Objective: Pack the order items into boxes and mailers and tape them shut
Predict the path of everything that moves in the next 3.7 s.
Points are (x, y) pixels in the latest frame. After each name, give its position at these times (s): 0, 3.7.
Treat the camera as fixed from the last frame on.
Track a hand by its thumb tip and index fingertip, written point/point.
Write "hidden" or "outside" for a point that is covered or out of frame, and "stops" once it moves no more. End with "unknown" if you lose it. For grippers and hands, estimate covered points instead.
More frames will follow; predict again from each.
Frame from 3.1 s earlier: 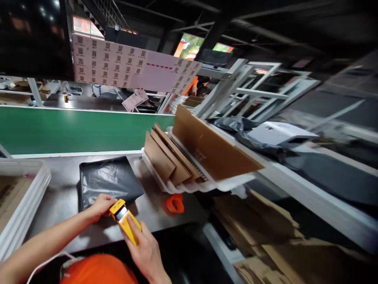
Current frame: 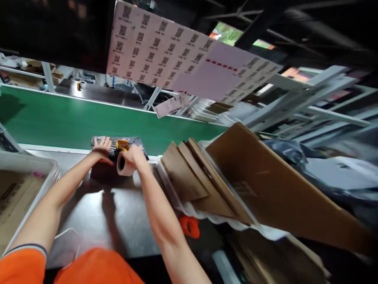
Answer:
black plastic-wrapped parcel: (113, 151) (117, 189)
yellow tape dispenser with tape roll: (124, 159) (132, 224)
left hand: (113, 167)/(113, 144) (127, 199)/(122, 203)
right hand: (123, 157)/(126, 155) (128, 234)/(132, 210)

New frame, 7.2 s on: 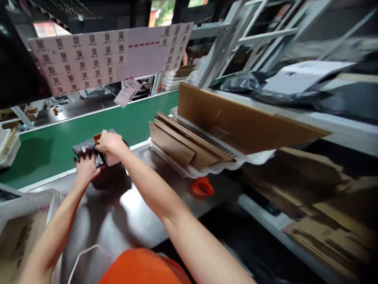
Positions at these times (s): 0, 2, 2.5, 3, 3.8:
black plastic-wrapped parcel: (102, 164) hidden (107, 194) (106, 197) (105, 203)
printed shipping label: (128, 92) (128, 92) (128, 92) (136, 99) (148, 266)

